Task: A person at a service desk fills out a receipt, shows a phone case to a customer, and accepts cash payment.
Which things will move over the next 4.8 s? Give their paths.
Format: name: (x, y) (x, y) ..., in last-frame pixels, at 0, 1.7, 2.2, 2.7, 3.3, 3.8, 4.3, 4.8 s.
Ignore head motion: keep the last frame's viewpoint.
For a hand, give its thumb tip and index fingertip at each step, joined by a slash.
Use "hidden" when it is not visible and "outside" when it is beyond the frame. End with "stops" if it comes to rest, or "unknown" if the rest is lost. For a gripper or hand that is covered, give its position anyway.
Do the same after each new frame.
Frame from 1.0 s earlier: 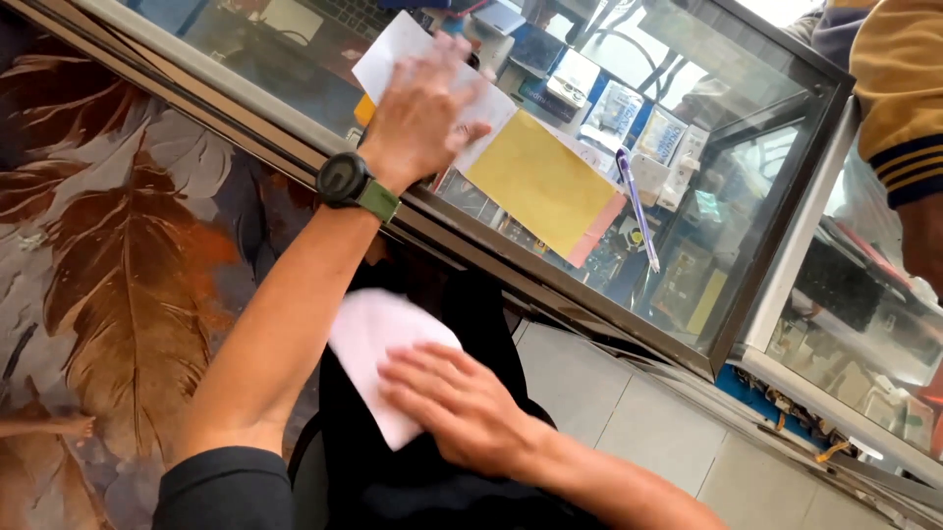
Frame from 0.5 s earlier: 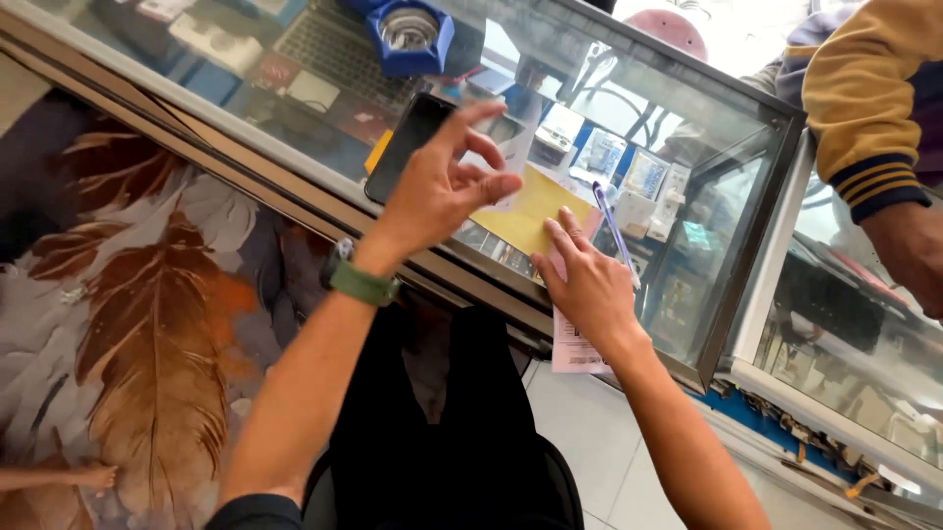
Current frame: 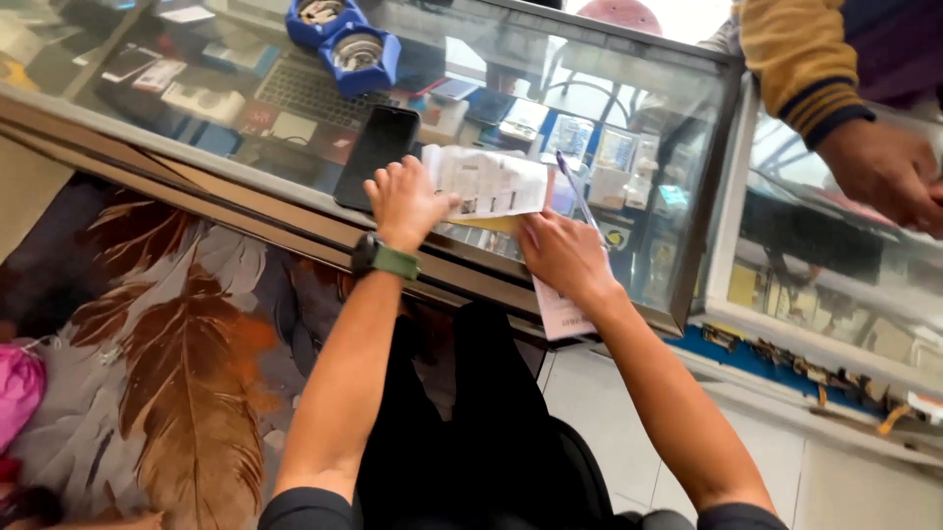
pink receipt slip: (561, 305) hidden hidden hidden (440, 175) (444, 101) (461, 72) (466, 84)
blue ashtray with metal bowl: (359, 59) (359, 59) (359, 59) (359, 59) (359, 59) (359, 59) (356, 45) (389, 39)
left hand: (460, 194)/(418, 175) (575, 433)/(564, 393) (495, 391)/(483, 364) (542, 445)/(545, 366) (425, 151)/(438, 155) (412, 49)/(431, 93) (370, 66)/(299, 30) (402, 69)/(356, 28)

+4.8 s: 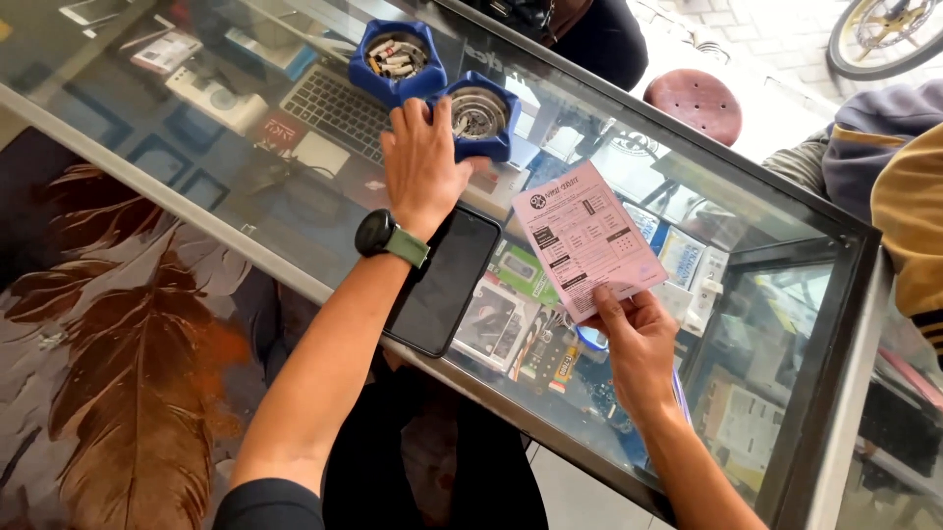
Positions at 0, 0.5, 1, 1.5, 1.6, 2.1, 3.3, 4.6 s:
pink receipt slip: (588, 240) (627, 256) (603, 254) (632, 257) (675, 232) (656, 57) (617, 3) hidden
purple pen: (681, 397) (681, 397) (681, 397) (681, 397) (681, 397) (681, 397) hidden (713, 411)
red banknotes: hidden (591, 172) (591, 172) (591, 172) (591, 172) (591, 172) (573, 200) (535, 447)
left hand: (486, 160)/(444, 106) (541, 266)/(482, 217) (565, 262)/(502, 214) (600, 288)/(544, 245) (607, 310)/(550, 257) (549, 337)/(536, 303) (560, 343)/(563, 325) (421, 407)/(461, 315)
right hand: (600, 290)/(599, 270) (636, 286)/(637, 261) (649, 282)/(646, 269) (657, 278)/(649, 270) (692, 249)/(695, 230) (674, 50)/(677, 67) (559, 194)/(608, 158) (731, 457)/(734, 447)

